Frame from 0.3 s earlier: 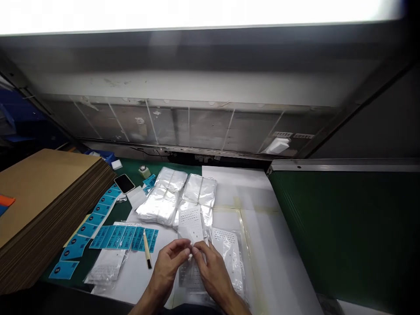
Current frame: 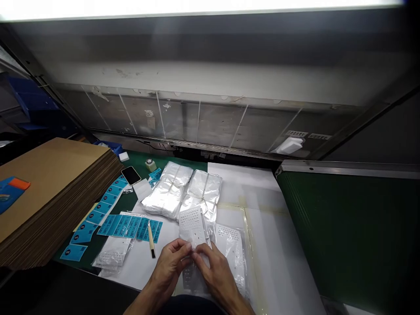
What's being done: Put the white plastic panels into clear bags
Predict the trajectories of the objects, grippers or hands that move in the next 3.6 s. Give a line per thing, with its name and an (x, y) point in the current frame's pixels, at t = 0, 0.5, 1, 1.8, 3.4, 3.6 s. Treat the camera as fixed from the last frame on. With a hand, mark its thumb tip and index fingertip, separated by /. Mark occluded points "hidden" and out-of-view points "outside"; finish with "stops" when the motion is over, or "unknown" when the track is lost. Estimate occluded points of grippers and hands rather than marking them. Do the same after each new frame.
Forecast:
white perforated plastic panel: (194, 236) (228, 228) (203, 279) (205, 284) (158, 287) (182, 263)
clear plastic bag: (199, 229) (202, 228) (204, 230) (207, 234) (148, 291) (173, 266)
left hand: (189, 243)/(190, 248) (193, 240)/(193, 235) unknown
right hand: (197, 252)/(196, 257) (240, 235)/(235, 233) (233, 301)/(226, 297) (225, 268)/(222, 258) (175, 266)/(166, 271) (184, 260)/(202, 241)

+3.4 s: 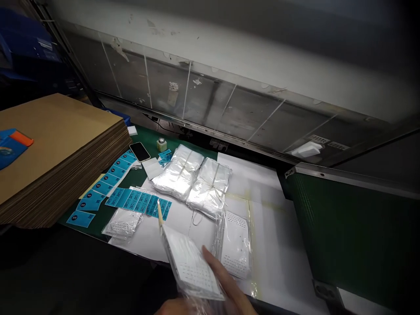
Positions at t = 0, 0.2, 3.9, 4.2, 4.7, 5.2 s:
white perforated plastic panel: (190, 262) (209, 244) hidden hidden hidden hidden
clear plastic bag: (192, 267) (209, 247) hidden hidden hidden hidden
stack of bagged white panels: (235, 245) (235, 245) hidden outside hidden hidden
right hand: (209, 246)/(194, 248) (218, 242)/(225, 226) unknown

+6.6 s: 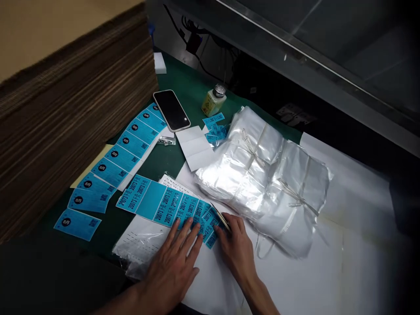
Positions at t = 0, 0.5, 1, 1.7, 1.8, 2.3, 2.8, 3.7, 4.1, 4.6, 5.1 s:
cream-handled craft knife: (221, 218) (231, 225) (240, 242) (245, 251) (249, 258) (229, 270) (219, 261) (218, 269) (218, 269) (221, 268) (232, 263)
blue label strip printed 20073: (169, 207) (173, 202) (185, 211) (192, 220) (199, 225) (194, 227) (193, 209) (188, 199) stops
left hand: (195, 263)/(207, 239) (198, 256)/(204, 233) (218, 270)/(224, 248) (224, 285)/(223, 254) (223, 286)/(222, 252) (213, 310)/(210, 268) outside/(214, 275) (205, 271)/(208, 258) stops
right hand: (221, 226)/(221, 215) (227, 230)/(224, 229) (241, 241)/(232, 233) (232, 252)/(237, 262) (232, 258)/(236, 266) (219, 272)/(216, 270) (214, 261)/(214, 257) (229, 267)/(223, 259) (229, 267)/(223, 259) (233, 268)/(227, 262) (244, 263)/(238, 255)

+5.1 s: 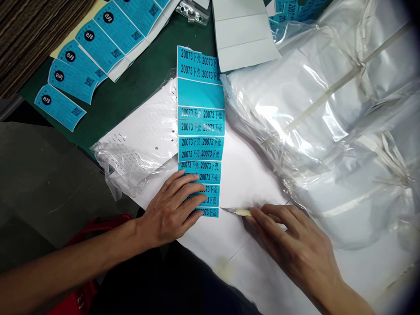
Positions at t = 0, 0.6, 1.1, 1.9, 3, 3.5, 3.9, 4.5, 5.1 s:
cream-handled craft knife: (243, 213) (221, 199) (221, 198) (221, 197) (241, 199) (231, 191) (223, 189) (221, 187) (232, 188)
left hand: (200, 210)/(209, 198) (197, 202)/(202, 185) (197, 201)/(202, 183) (199, 200)/(204, 184) (200, 200)/(205, 184) (199, 191)/(208, 179) (200, 189)/(207, 175) stops
right hand: (256, 223)/(252, 211) (232, 208)/(228, 197) (232, 207)/(229, 196) (231, 206)/(228, 196) (252, 209)/(250, 198) (244, 201)/(241, 191) (233, 197)/(231, 186) (231, 195)/(228, 185) (243, 197)/(240, 188)

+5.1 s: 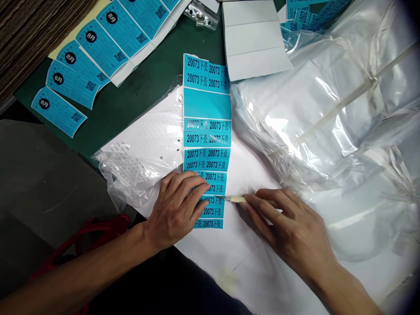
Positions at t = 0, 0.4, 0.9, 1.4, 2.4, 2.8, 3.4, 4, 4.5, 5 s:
cream-handled craft knife: (238, 199) (256, 202) (227, 184) (229, 183) (246, 186) (266, 191) (240, 198) (237, 197) (237, 196) (248, 195)
blue label strip printed 20073: (207, 145) (206, 145) (205, 144) (205, 144) (206, 144) (206, 150) (208, 154) stops
left hand: (205, 200)/(212, 187) (204, 200)/(212, 187) (203, 188)/(210, 169) (203, 189)/(210, 170) (203, 188)/(210, 170) (203, 193)/(212, 175) (207, 196)/(218, 182) (212, 198)/(216, 183) stops
right hand: (249, 209)/(246, 200) (267, 212)/(264, 201) (239, 194)/(237, 184) (239, 193)/(236, 182) (257, 196)/(254, 187) (273, 200)/(270, 192) (252, 208)/(248, 197) (248, 206)/(243, 195) (248, 204)/(244, 195) (261, 204)/(256, 195)

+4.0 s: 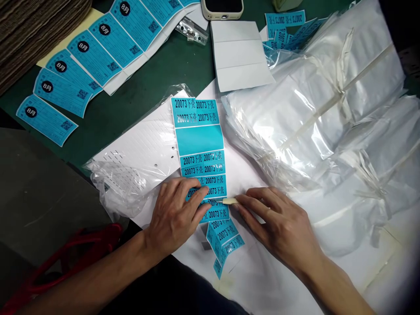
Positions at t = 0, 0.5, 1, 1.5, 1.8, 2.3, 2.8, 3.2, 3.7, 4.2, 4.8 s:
cream-handled craft knife: (230, 200) (230, 200) (241, 199) (256, 203) (233, 194) (230, 191) (230, 190) (239, 190) (252, 190) (259, 199) (212, 235)
blue label strip printed 20073: (201, 161) (201, 161) (201, 161) (201, 163) (202, 165) (202, 167) (202, 165) (202, 165) (202, 165) (202, 166) (209, 172)
left hand: (207, 203)/(210, 188) (207, 203)/(210, 189) (207, 203)/(210, 189) (203, 202)/(211, 190) (204, 199)/(209, 183) (205, 194)/(211, 181) (205, 195)/(211, 182) (204, 194)/(212, 182) (205, 195)/(212, 182) (191, 203)/(212, 189) (217, 197)/(224, 203)
right hand: (241, 210)/(236, 199) (241, 207)/(237, 199) (253, 207)/(248, 198) (268, 213)/(265, 202) (245, 203)/(241, 194) (242, 198)/(238, 192) (241, 198)/(237, 190) (250, 199)/(245, 191) (264, 200)/(261, 191) (267, 208)/(262, 204) (211, 251)/(204, 235)

